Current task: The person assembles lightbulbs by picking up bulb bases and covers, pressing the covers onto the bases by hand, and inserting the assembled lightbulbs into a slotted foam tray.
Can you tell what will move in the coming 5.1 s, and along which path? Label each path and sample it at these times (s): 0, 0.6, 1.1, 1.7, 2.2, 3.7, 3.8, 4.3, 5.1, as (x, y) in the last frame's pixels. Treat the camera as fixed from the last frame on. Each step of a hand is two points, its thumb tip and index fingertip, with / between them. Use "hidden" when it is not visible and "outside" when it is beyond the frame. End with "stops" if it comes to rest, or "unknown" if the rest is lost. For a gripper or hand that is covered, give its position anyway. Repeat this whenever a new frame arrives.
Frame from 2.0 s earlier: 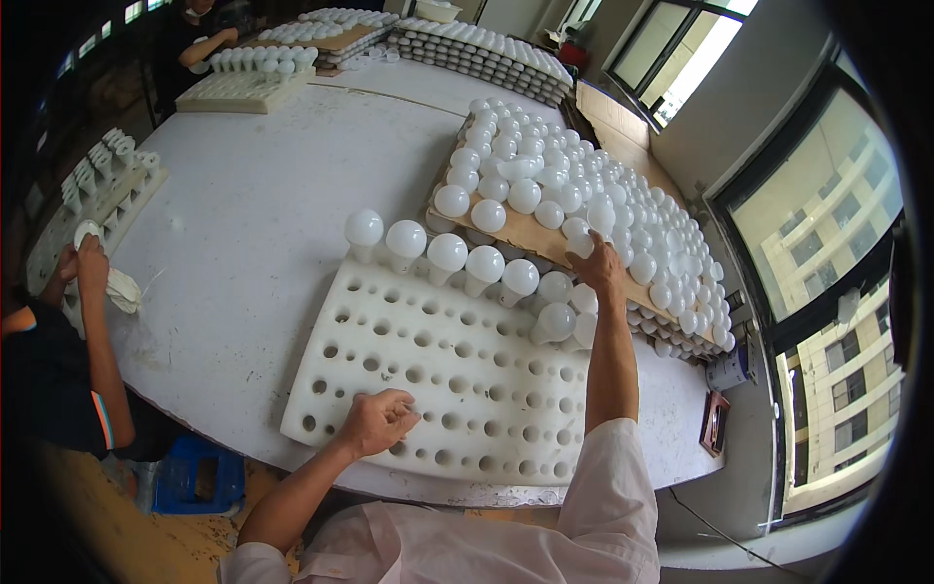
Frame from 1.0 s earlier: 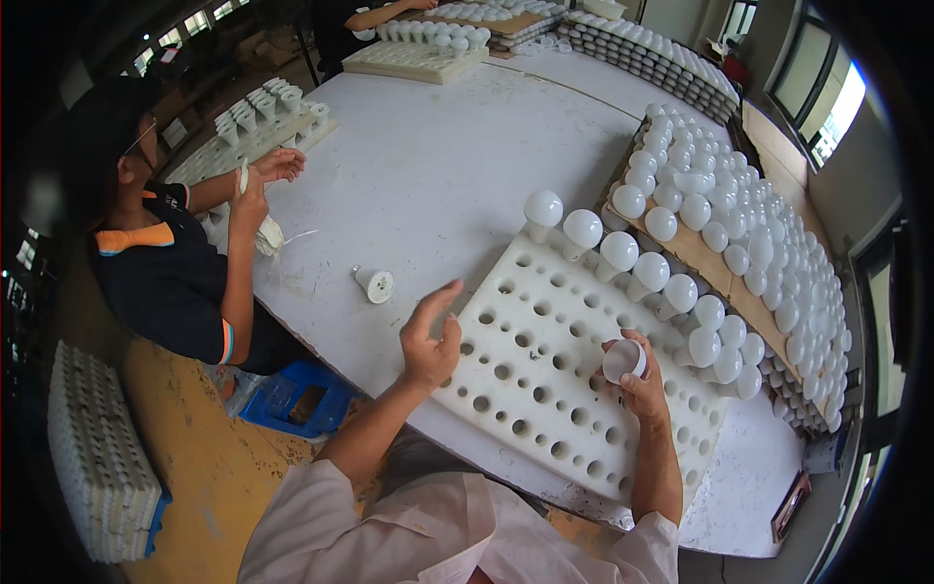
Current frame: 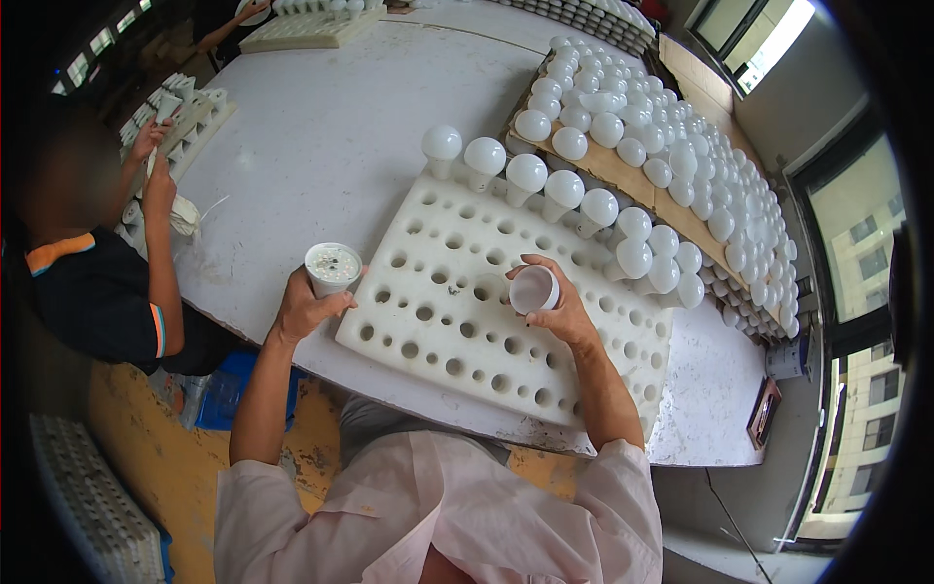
white dome bulb cover: (533, 289) (501, 323) (496, 325) (486, 342) (487, 370) (596, 240) stops
white conical bulb base: (333, 270) (458, 328) (457, 328) (459, 338) (463, 358) (582, 261) stops
left hand: (350, 297)/(348, 270) (457, 358)/(458, 336) (454, 362)/(454, 336) (469, 368)/(460, 335) (490, 372)/(464, 359) (344, 451)/(343, 449) (345, 448)/(343, 447) (331, 457)/(326, 460) (295, 364)/(310, 361)
right hand: (524, 321)/(524, 263) (492, 363)/(484, 301) (486, 364)/(479, 302) (466, 361)/(463, 306) (472, 370)/(464, 348) (537, 306)/(540, 276) (532, 311)/(534, 281) (524, 314)/(523, 289) (738, 293)/(766, 292)

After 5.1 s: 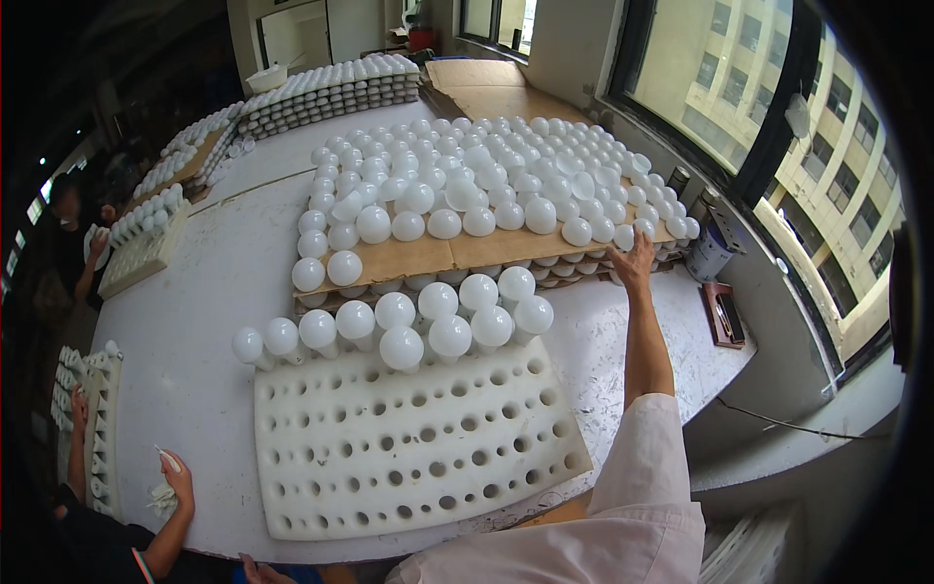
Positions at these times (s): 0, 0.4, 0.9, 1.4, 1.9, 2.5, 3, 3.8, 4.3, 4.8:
white dome bulb cover: hidden hidden hidden (552, 233) (491, 306) (424, 398) (420, 407) (421, 412) (416, 420) (414, 419)
left hand: (281, 558)/(291, 550) (274, 545)/(262, 534) (282, 544)/(272, 534) (288, 550)/(276, 540) (280, 500)/(266, 485) (301, 489)/(275, 475) (307, 484)/(282, 473) (310, 482)/(286, 470) (300, 490)/(278, 477) (302, 489)/(278, 476)
right hand: (606, 252)/(634, 226) (576, 258)/(594, 219) (514, 259)/(539, 221) (544, 247)/(554, 215) (515, 307)/(481, 266) (414, 435)/(404, 378) (415, 439)/(403, 384) (417, 443)/(403, 387) (408, 449)/(394, 395) (408, 453)/(392, 399)

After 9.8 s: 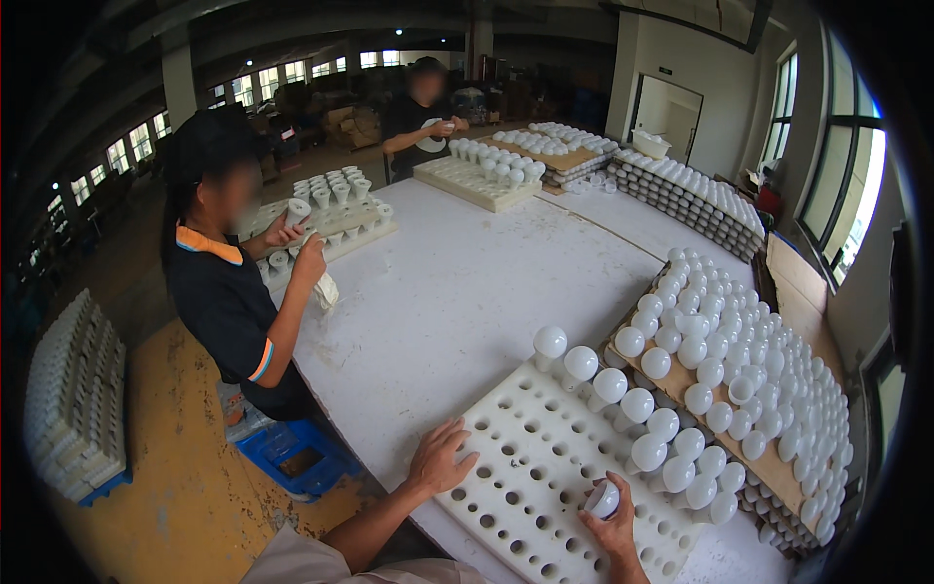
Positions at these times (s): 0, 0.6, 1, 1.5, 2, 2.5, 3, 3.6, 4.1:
white dome bulb cover: (602, 498) (600, 496) (603, 493) (607, 493) (609, 489) (602, 494) (605, 498) (791, 383) (500, 277)
white conical bulb base: (296, 212) (296, 212) (296, 212) (296, 212) (296, 212) (296, 212) (296, 212) (494, 370) (388, 374)

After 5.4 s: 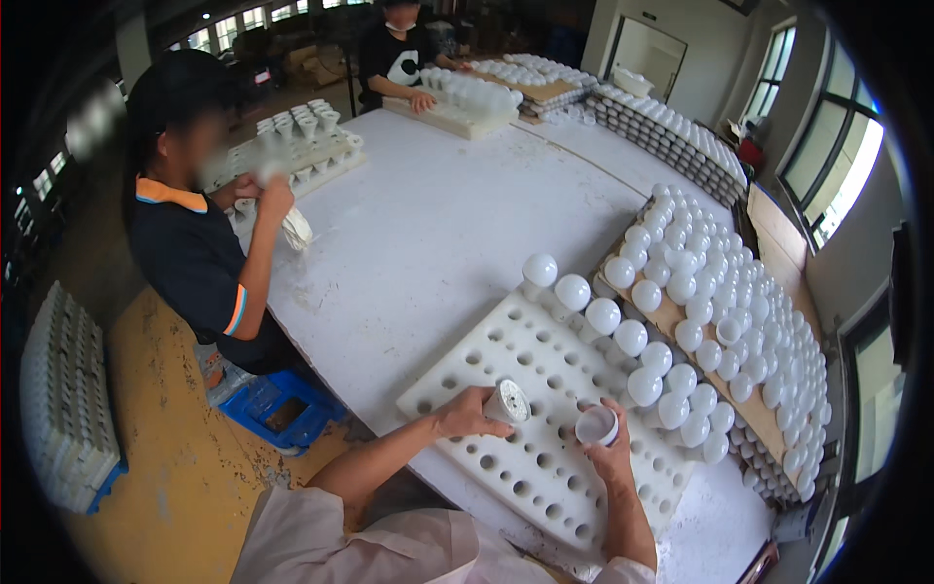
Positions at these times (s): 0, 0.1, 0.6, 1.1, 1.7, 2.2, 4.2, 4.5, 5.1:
white dome bulb cover: (595, 426) (584, 419) (574, 441) (568, 442) (552, 446) (549, 466) (615, 361) stops
white conical bulb base: (505, 403) (524, 403) (544, 432) (542, 433) (534, 439) (537, 451) (600, 378) stops
white dome bulb cover: (740, 387) (740, 387) (740, 387) (740, 387) (740, 387) (740, 387) (740, 387) (751, 368) (757, 379)
left hand: (506, 431)/(510, 407) (518, 432)/(525, 410) (526, 464)/(534, 441) (526, 463)/(532, 441) (522, 467)/(523, 442) (545, 473)/(526, 454) (514, 435)/(517, 428) (512, 430)/(515, 423) (520, 434)/(523, 428)
right hand: (577, 445)/(601, 399) (563, 445)/(587, 395) (548, 470)/(571, 416) (541, 469)/(563, 417) (531, 470)/(547, 418) (534, 480)/(548, 436) (619, 381)/(639, 347) (718, 368)/(736, 353) (738, 385)/(777, 364)

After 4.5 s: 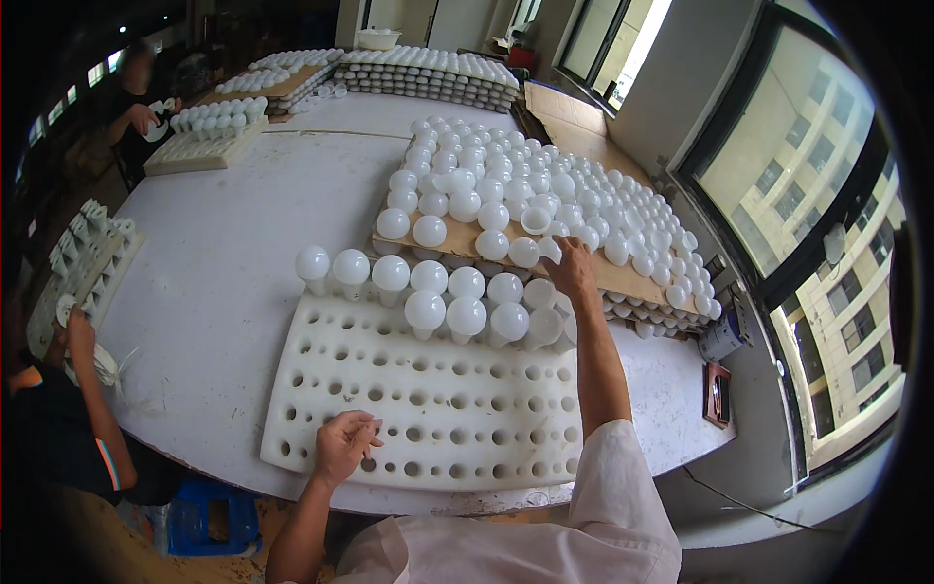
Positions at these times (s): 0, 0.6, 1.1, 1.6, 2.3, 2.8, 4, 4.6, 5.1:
white dome bulb cover: (578, 244) (588, 252) (502, 338) (621, 334) (491, 364) (429, 395) (412, 431) (420, 444) (421, 445)
white conical bulb base: (67, 310) (67, 310) (67, 310) (67, 310) (228, 381) (345, 410) (371, 431) (382, 438) (379, 436)
left hand: (369, 428)/(370, 420) (378, 428)/(380, 420) (263, 444)/(263, 433) (234, 405)/(243, 370) (249, 396)/(232, 375) (380, 433)/(377, 407) (399, 463)/(389, 438) (424, 454)/(406, 448) (423, 444)/(404, 454)
right hand: (543, 261)/(555, 239) (572, 266)/(604, 228) (481, 364)/(530, 295) (638, 343)/(616, 316) (497, 382)/(486, 327) (431, 426)/(420, 371) (409, 462)/(394, 402) (406, 458)/(390, 428) (404, 456)/(397, 435)

